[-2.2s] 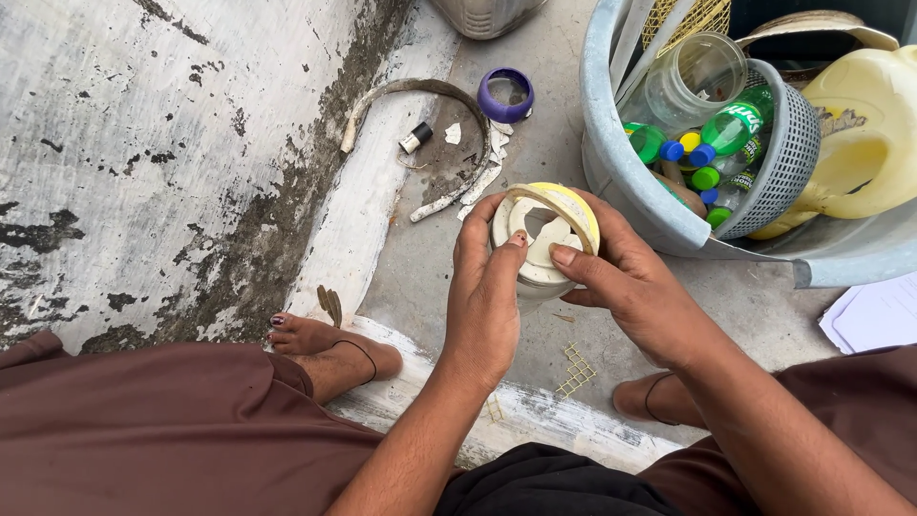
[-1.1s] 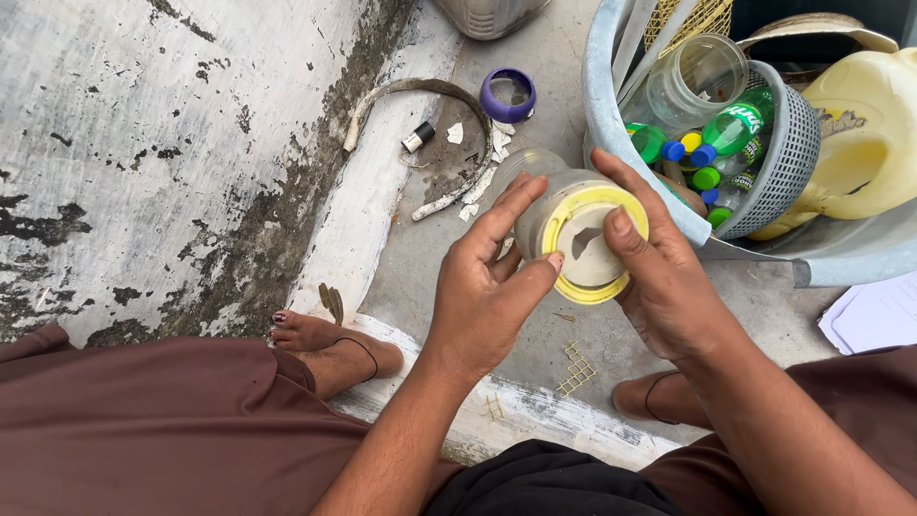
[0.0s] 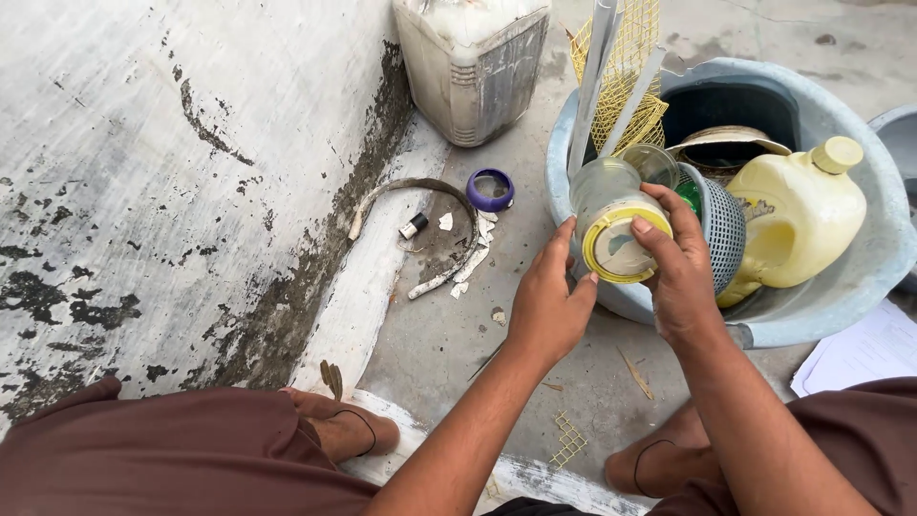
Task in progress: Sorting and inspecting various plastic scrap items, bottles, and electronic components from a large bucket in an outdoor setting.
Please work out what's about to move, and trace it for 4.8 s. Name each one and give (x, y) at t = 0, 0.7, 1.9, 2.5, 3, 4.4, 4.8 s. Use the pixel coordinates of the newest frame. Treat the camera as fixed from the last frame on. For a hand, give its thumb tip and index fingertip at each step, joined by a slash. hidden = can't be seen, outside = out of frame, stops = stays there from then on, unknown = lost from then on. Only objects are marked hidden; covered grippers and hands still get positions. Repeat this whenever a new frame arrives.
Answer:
clear plastic jar with yellow lid: (613, 218) (596, 186) (621, 189) stops
purple plastic ring: (490, 189) (490, 189) (490, 189) (490, 189) (473, 196) (528, 293) (534, 290)
left hand: (593, 278)/(565, 219) (603, 251)/(577, 200) (488, 259)/(487, 222) (470, 238)/(475, 209) (463, 247)/(456, 196) (523, 324)/(491, 285) (522, 321)/(538, 304)
right hand: (641, 223)/(645, 188) (606, 232)/(604, 180) (496, 252)/(491, 214) (470, 238)/(481, 195) (471, 249)/(475, 201) (566, 327)/(571, 267) (604, 283)/(569, 291)

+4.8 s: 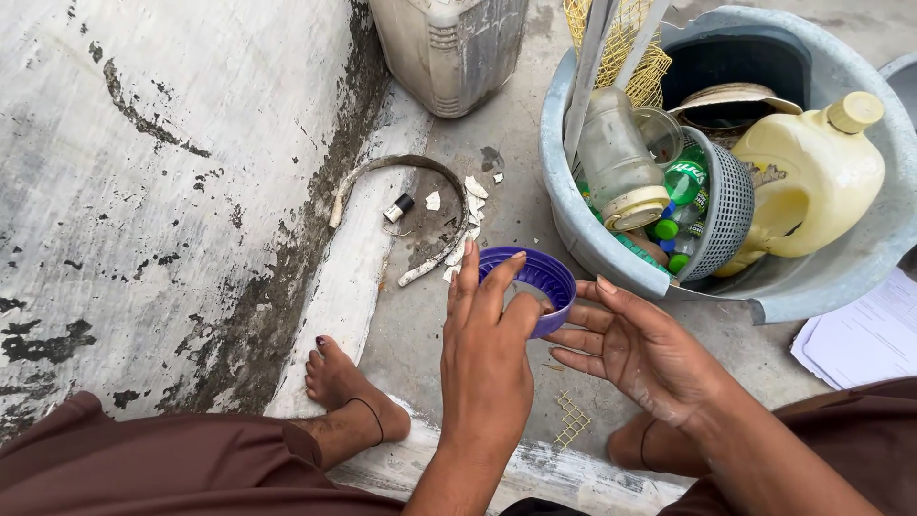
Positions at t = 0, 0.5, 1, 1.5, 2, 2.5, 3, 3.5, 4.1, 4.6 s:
purple plastic ring: (524, 291) (542, 282) (531, 289) (544, 279) (561, 273) (543, 280) (545, 281) (553, 286) stops
left hand: (511, 327)/(530, 307) (486, 299)/(461, 267) (521, 304)/(504, 281) (539, 324)/(564, 302) (571, 354)/(517, 242) (527, 300)/(491, 262) (521, 299)/(487, 259) (543, 311)/(509, 259) (546, 310)/(511, 260) (520, 287)/(497, 267)
right hand: (605, 279)/(564, 287) (586, 294)/(566, 279) (593, 285)/(565, 284) (599, 266)/(568, 277) (598, 275)/(578, 262) (581, 287)/(574, 257) (582, 286)/(569, 258) (600, 270)/(571, 267) (612, 260)/(573, 265) (604, 261)/(573, 278)

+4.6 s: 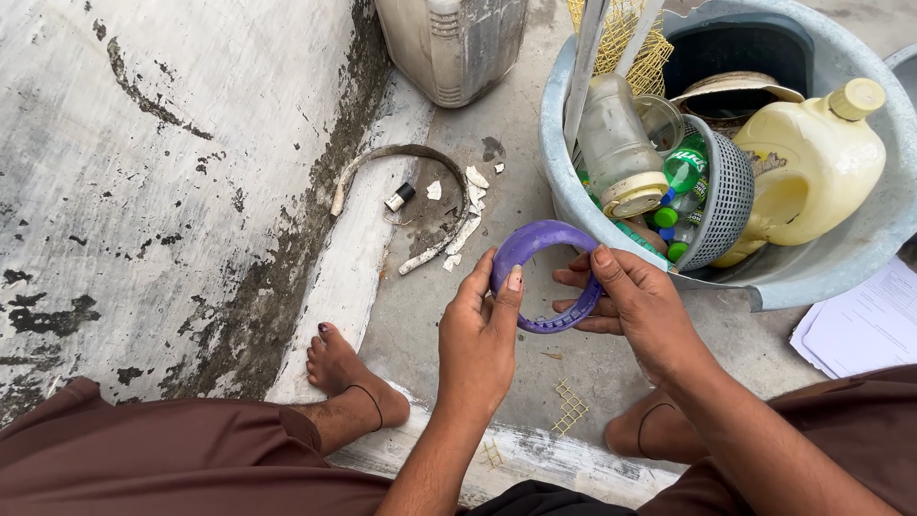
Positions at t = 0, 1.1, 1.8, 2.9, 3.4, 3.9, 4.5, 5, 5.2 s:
purple plastic ring: (547, 277) (550, 280) (549, 279) (541, 290) (529, 269) (527, 269) (528, 268) (517, 279) (518, 276)
left hand: (521, 276)/(498, 257) (539, 293)/(497, 248) (488, 271)/(493, 243) (489, 275)/(494, 255) (494, 264)/(480, 240) (530, 294)/(477, 241) (537, 316)/(479, 226) (479, 260)/(481, 260) (488, 265)/(471, 250)
right hand: (604, 249)/(574, 267) (605, 259)/(580, 219) (597, 310)/(579, 218) (597, 254)/(564, 243) (602, 245)/(560, 239) (591, 259)/(565, 244) (570, 298)/(566, 228) (563, 306)/(556, 236) (589, 275)/(577, 228)

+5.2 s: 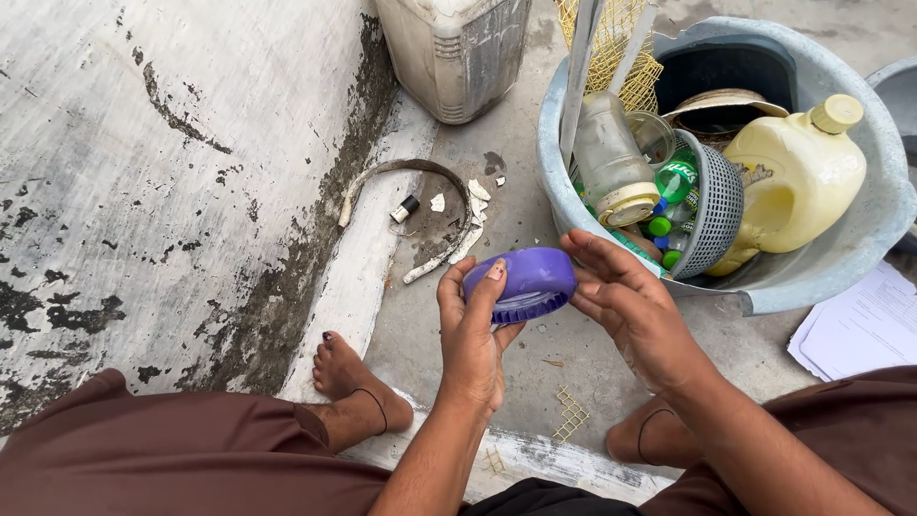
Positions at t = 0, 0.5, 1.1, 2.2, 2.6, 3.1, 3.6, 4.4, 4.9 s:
purple plastic ring: (520, 284) (541, 285) (537, 288) (556, 252) (637, 182) (681, 128) (672, 121) (671, 140) (671, 140)
left hand: (491, 273)/(474, 260) (525, 282)/(487, 263) (472, 268)/(491, 244) (558, 272)/(502, 244) (652, 207)/(609, 183) (663, 174)/(653, 105) (659, 161)/(656, 113) (550, 249)/(536, 204) (474, 297)/(457, 274)
right hand: (588, 282)/(576, 237) (604, 261)/(566, 245) (581, 295)/(561, 239) (589, 295)/(587, 231) (650, 235)/(663, 182) (684, 172)/(692, 137) (670, 174)/(675, 138) (552, 254)/(546, 207) (483, 309)/(473, 277)

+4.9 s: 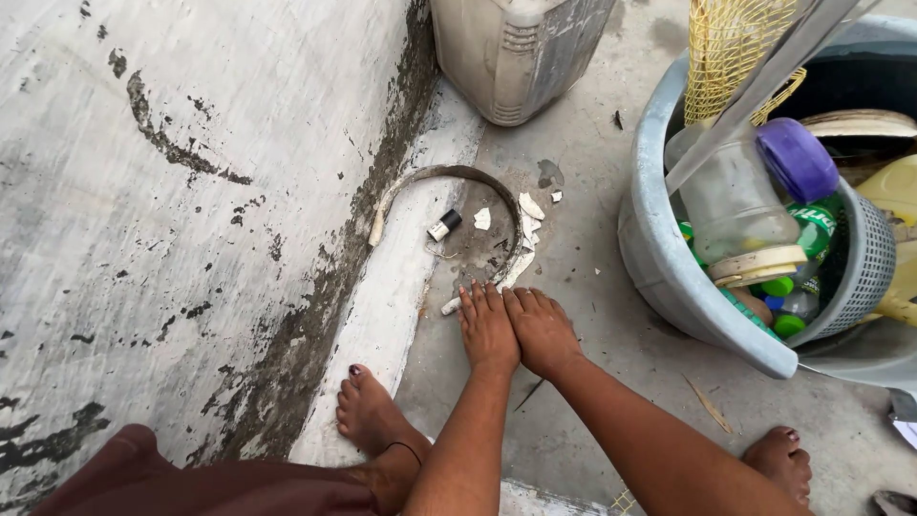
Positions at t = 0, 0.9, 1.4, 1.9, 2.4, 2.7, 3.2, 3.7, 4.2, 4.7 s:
dirty curved plastic strip: (466, 172) (517, 175) (590, 118) (608, 179) (629, 152) (618, 202) (564, 387) (557, 342) (657, 333) (679, 319)
left hand: (505, 310)/(486, 282) (558, 323)/(552, 291) (467, 301)/(411, 253) (476, 367)/(476, 349) (508, 361)/(497, 345) (514, 362)/(449, 352) (531, 309)/(556, 313) (573, 373)/(587, 357) (625, 433)/(633, 414) (659, 449)/(636, 390)
right hand: (518, 329)/(507, 290) (559, 281)/(550, 281) (728, 357)/(677, 334) (716, 366)/(686, 349) (734, 367)/(691, 342) (748, 372)/(686, 348) (580, 496)/(577, 457) (626, 435)/(603, 406) (667, 396)/(644, 378) (657, 420)/(635, 386)

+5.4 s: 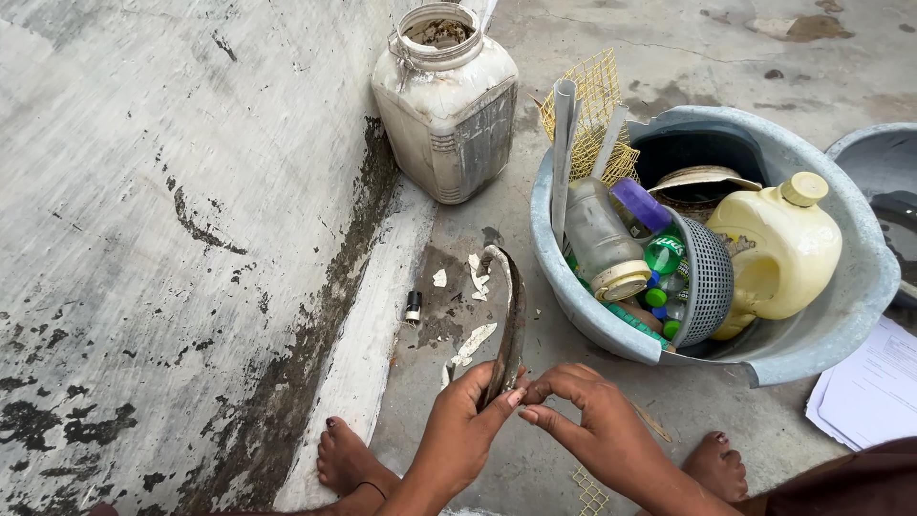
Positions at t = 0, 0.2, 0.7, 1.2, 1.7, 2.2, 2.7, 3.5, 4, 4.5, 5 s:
dirty curved plastic strip: (513, 327) (505, 330) (470, 328) (425, 300) (413, 269) (656, 120) (679, 164) (669, 176) stops
small black and white component with wire: (413, 305) (413, 305) (413, 305) (413, 305) (413, 305) (413, 305) (413, 305) (413, 305) (413, 305) (482, 332) (520, 406)
left hand: (517, 394)/(520, 376) (499, 372)/(502, 383) (453, 332)/(454, 373) (414, 293)/(422, 332) (390, 284)/(402, 274) (497, 326)/(494, 309) (495, 351)/(493, 349) (520, 333)/(509, 319) (441, 344)/(429, 328) (474, 322)/(473, 315) (504, 386)/(491, 352)
right hand: (525, 415)/(531, 403) (545, 376)/(557, 339) (539, 387)/(572, 316) (515, 508)/(510, 351) (544, 409)/(540, 358) (625, 315)/(655, 295) (655, 260)/(711, 271) (563, 322)/(577, 275) (519, 356)/(507, 313) (513, 376)/(511, 319) (518, 427)/(522, 401)

